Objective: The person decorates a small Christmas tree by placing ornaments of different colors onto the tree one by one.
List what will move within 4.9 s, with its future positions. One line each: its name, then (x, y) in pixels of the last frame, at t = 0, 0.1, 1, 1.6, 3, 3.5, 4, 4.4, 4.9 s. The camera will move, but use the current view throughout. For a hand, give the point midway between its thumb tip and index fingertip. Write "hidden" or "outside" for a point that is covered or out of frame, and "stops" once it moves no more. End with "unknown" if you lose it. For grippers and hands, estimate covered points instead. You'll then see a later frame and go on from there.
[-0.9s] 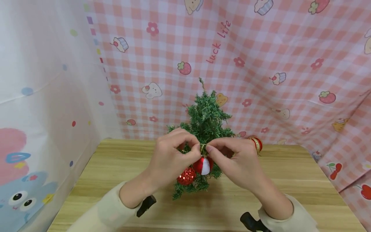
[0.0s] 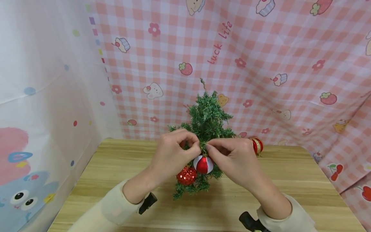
small green Christmas tree: (204, 136) (204, 136) (204, 136) (204, 136) (204, 136) (204, 136) (204, 136) (209, 142) (209, 141)
left hand: (196, 145) (196, 146) (194, 150) (196, 150) (184, 142) (190, 136) (195, 138) (191, 137) (188, 136)
right hand: (204, 146) (205, 147) (203, 153) (206, 154) (243, 148) (250, 144) (255, 140) (254, 138) (249, 139)

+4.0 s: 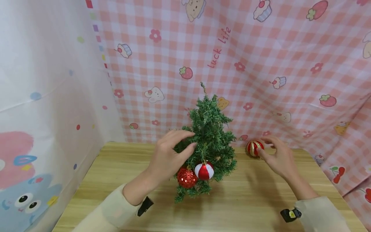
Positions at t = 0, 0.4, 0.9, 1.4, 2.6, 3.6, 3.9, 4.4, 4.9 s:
red and gold striped ornament: (254, 148) (254, 148) (254, 146) (252, 146) (264, 161) (251, 159) (251, 161) (255, 162) (256, 163)
left hand: (195, 140) (192, 139) (188, 139) (185, 137) (184, 136) (183, 138) (183, 137) (181, 135) (179, 132)
right hand: (255, 142) (255, 140) (250, 142) (248, 144) (257, 158) (252, 159) (249, 160) (251, 161) (252, 162)

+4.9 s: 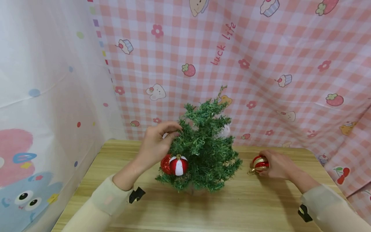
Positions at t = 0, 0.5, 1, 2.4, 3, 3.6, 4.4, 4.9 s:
red and gold striped ornament: (260, 164) (264, 162) (269, 160) (270, 159) (270, 159) (268, 163) (260, 174) (246, 182)
left hand: (180, 131) (180, 130) (179, 128) (181, 122) (179, 122) (176, 120) (200, 158) (223, 179)
right hand: (255, 162) (257, 161) (262, 157) (265, 156) (266, 156) (265, 160) (258, 170) (244, 177)

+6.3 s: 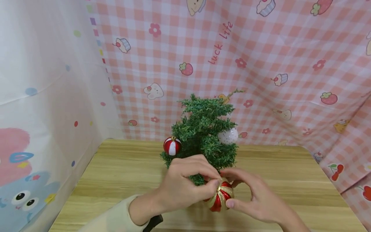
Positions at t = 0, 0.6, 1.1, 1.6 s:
red and gold striped ornament: (219, 195) (213, 204) (208, 192) (214, 182)
left hand: (216, 178) (212, 174) (203, 159) (202, 149)
right hand: (219, 183) (210, 179) (212, 167) (211, 153)

